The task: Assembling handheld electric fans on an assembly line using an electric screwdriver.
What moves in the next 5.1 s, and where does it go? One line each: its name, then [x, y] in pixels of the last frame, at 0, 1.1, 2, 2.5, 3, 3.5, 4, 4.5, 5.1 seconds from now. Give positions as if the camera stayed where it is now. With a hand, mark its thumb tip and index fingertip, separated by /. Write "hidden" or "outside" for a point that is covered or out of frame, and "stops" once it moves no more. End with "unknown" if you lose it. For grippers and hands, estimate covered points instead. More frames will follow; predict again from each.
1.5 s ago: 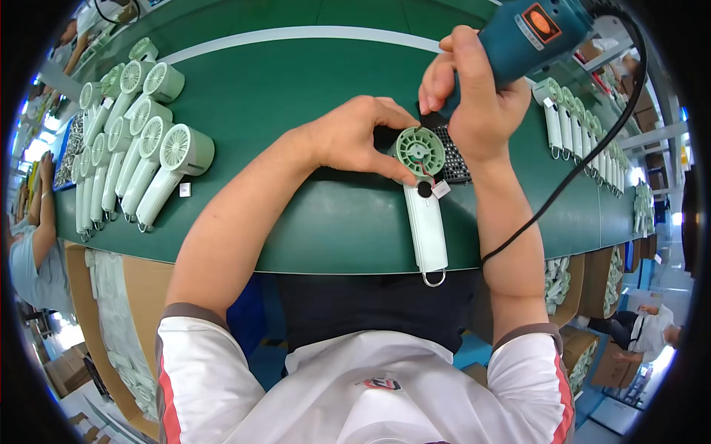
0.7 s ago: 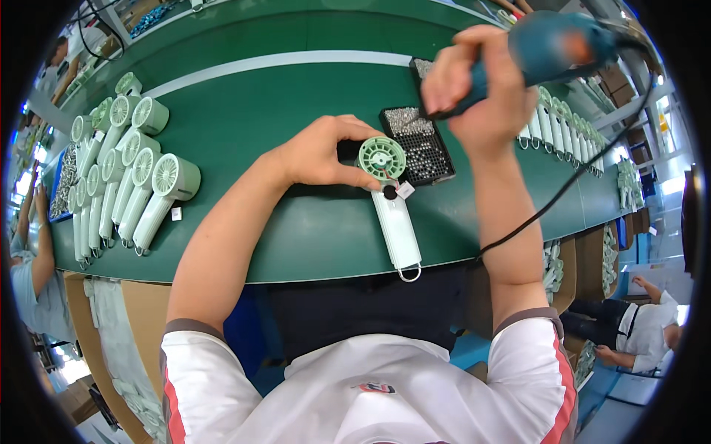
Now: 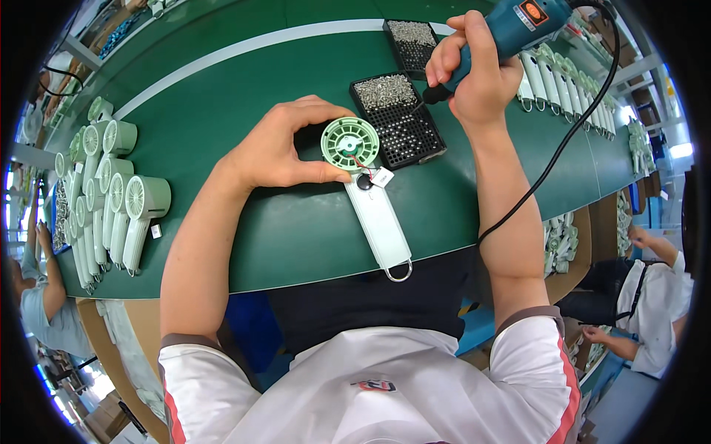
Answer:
teal electric screwdriver: [498, 40] [486, 39] [520, 44] [464, 3] outside [425, 29] [401, 42] [550, 37] [478, 142]
left hand: [342, 181]/[353, 123] [341, 179]/[354, 121] [349, 179]/[368, 118] [355, 177]/[372, 115] [349, 174]/[369, 114] [353, 181]/[370, 116] [341, 175]/[358, 117] [342, 171]/[362, 112] [343, 166]/[361, 110]
right hand: [474, 19]/[450, 21] [447, 21]/[437, 63] [510, 12]/[463, 2] [528, 9]/outside outside/[351, 11] [370, 30]/[360, 47] [338, 49]/[340, 65] [465, 26]/[411, 14] [480, 146]/[474, 113]

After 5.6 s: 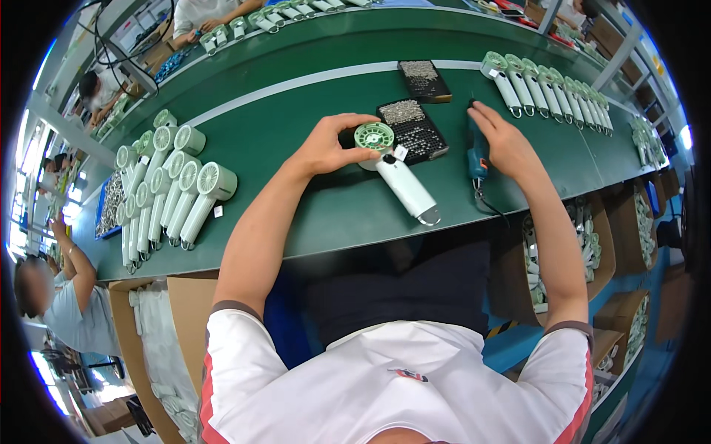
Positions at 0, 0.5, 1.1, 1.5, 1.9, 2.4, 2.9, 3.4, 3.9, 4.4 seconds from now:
mint and white handheld fan: [396, 170] [401, 144] [402, 145] [370, 158] [373, 161] [365, 152] [422, 161] [427, 172] [520, 134] [620, 164]
left hand: [373, 158]/[378, 124] [357, 111]/[368, 111] [377, 157]/[372, 91] [376, 152]/[361, 87] [371, 159]/[356, 89] [373, 152]/[359, 87] [405, 187]/[363, 101] [413, 209]/[391, 144] [406, 206]/[401, 157] [398, 222]/[402, 194]
right hand: [495, 139]/[474, 110] [433, 175]/[436, 144] [427, 191]/[434, 158] [383, 231]/[352, 211] [383, 231]/[361, 213] [368, 236]/[344, 219] [442, 209]/[450, 171] [436, 218]/[439, 183] [526, 180]/[541, 153] [617, 177]/[624, 179]

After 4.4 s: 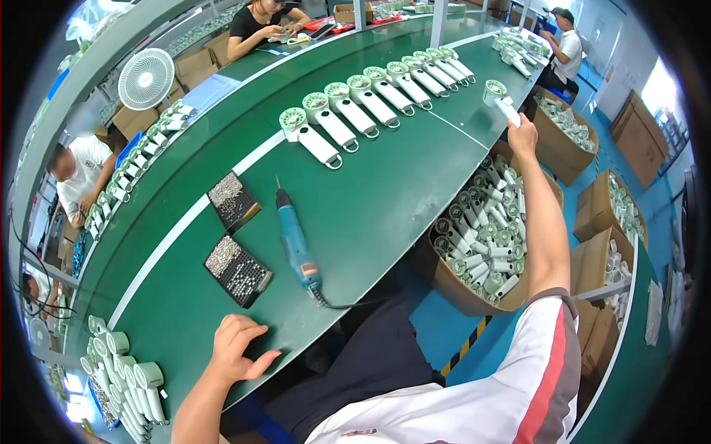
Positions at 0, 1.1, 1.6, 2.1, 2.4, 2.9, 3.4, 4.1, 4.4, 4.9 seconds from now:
teal electric screwdriver: [295, 241] [295, 241] [295, 241] [295, 241] [295, 241] [295, 241] [295, 241] [295, 241] [307, 244] [261, 147]
mint and white handheld fan: [503, 103] [489, 87] stops
mint and white handheld fan: [152, 391] [152, 391] [152, 391] [152, 391] [156, 387] [152, 362] [196, 306] [196, 287] [207, 293] [207, 294]
left hand: [278, 351]/[263, 331] [273, 355]/[258, 335] [275, 348]/[264, 332] [162, 368]/[153, 367] [164, 388]/[150, 382] [160, 357]/[149, 353] [199, 306]/[204, 303] [210, 291]/[222, 290] [220, 295]/[231, 295] [220, 296]/[232, 296]
right hand: [508, 119]/[518, 113] [502, 103]/[509, 93] [486, 140]/[488, 127] [407, 183]/[402, 172] [411, 176]/[408, 164] [306, 314]/[291, 308] [235, 344]/[224, 321] [282, 240]/[255, 228] [310, 228]/[282, 226] [259, 131]/[247, 101]

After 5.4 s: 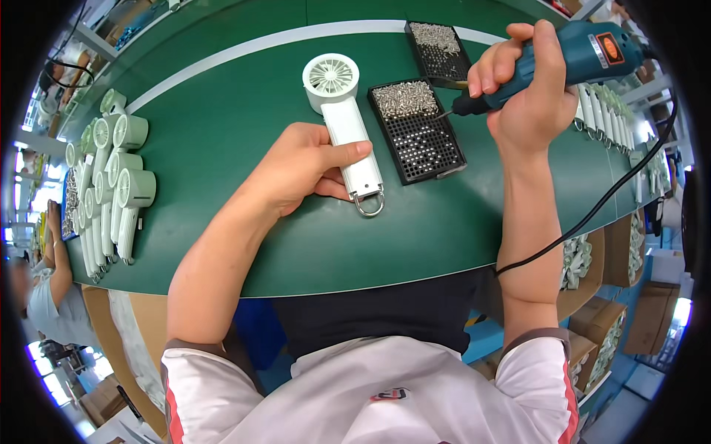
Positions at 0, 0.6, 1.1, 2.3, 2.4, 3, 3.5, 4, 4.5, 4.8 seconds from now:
teal electric screwdriver: [550, 67] [529, 60] [526, 60] [535, 65] [540, 79] [506, 120] [484, 112] [487, 90] [520, 166] [507, 144]
mint and white handheld fan: [345, 128] [347, 129] [347, 129] [350, 130] [349, 130] [351, 129] [350, 130] [352, 128] [356, 110] [335, 93]
left hand: [370, 144]/[363, 157] [373, 147]/[365, 158] [372, 146]/[363, 156] [376, 146]/[368, 155] [379, 145]/[370, 154] [378, 145]/[373, 152] [378, 147]/[371, 154] [376, 148]/[373, 151] [383, 143]/[363, 135] [352, 134]/[321, 123]
right hand: [547, 32]/[509, 29] [517, 28]/[486, 29] [510, 28]/[480, 31] [540, 28]/[497, 26] [559, 37]/[503, 29] [543, 81]/[439, 69] [453, 81]/[409, 104] [420, 87]/[393, 96] [504, 147]/[516, 119] [515, 150]/[501, 118]

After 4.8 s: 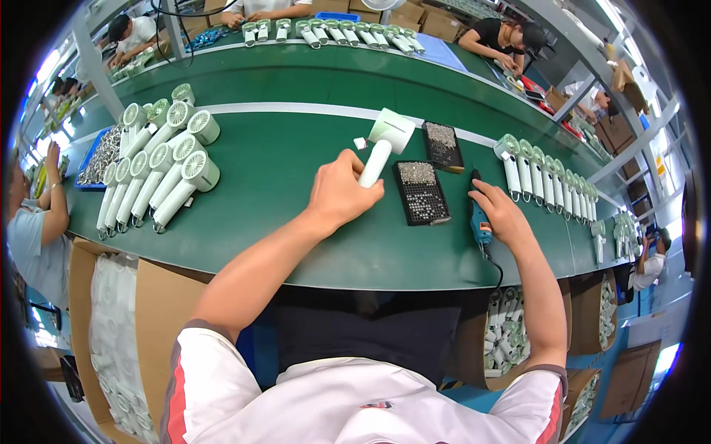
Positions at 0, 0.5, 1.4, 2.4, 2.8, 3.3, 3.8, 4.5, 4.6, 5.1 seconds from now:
teal electric screwdriver: [480, 211] [479, 221] [479, 221] [479, 221] [479, 221] [479, 221] [484, 214] [511, 131] [501, 137] [485, 147]
mint and white handheld fan: [379, 155] [351, 211] [364, 239] [398, 244] [393, 247] [377, 247] [381, 250] [392, 249] [396, 250] [397, 247]
left hand: [381, 185]/[360, 175] [335, 231]/[321, 221] [348, 194]/[372, 161] [383, 227]/[410, 195] [376, 228]/[406, 202] [366, 226]/[394, 191] [367, 236]/[398, 202] [375, 235]/[404, 203] stops
right hand: [486, 217]/[477, 192] [483, 194]/[467, 173] [399, 220]/[390, 203] [399, 196]/[395, 185] [401, 209]/[379, 196] [508, 197]/[497, 183] [484, 208]/[476, 193] [527, 108]/[505, 98] [509, 118]/[490, 117] [493, 127]/[474, 129]

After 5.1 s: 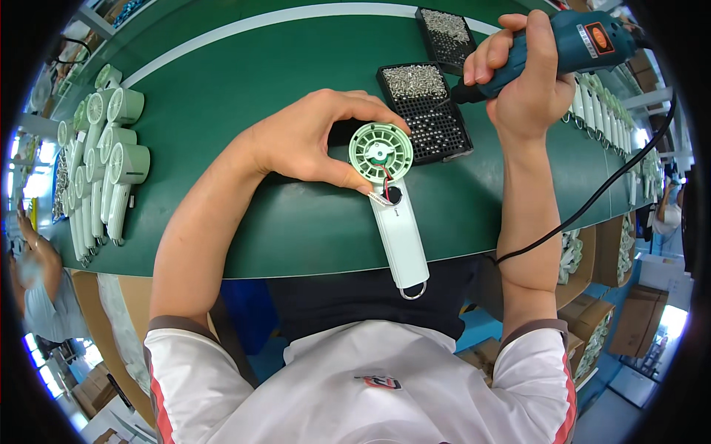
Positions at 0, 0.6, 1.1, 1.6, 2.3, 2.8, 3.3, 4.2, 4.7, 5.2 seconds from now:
teal electric screwdriver: [542, 55] [533, 50] [530, 48] [547, 55] [517, 70] [492, 59] [471, 69] [426, 56] [557, 57] [540, 55]
left hand: [364, 193]/[402, 134] [364, 192]/[403, 132] [365, 190]/[402, 132] [366, 188]/[406, 131] [369, 192]/[403, 130] [368, 189]/[403, 126] [366, 195]/[397, 137] [367, 189]/[388, 139] [362, 187]/[401, 129] [360, 188]/[399, 132]
right hand: [542, 21]/[507, 19] [522, 20]/[491, 20] [507, 19]/[480, 19] [540, 18]/[503, 15] [606, 24]/outside [560, 4]/outside [505, 14]/[401, 40] [311, 114]/[319, 114] [543, 25]/[507, 17] [524, 15]/[496, 26]

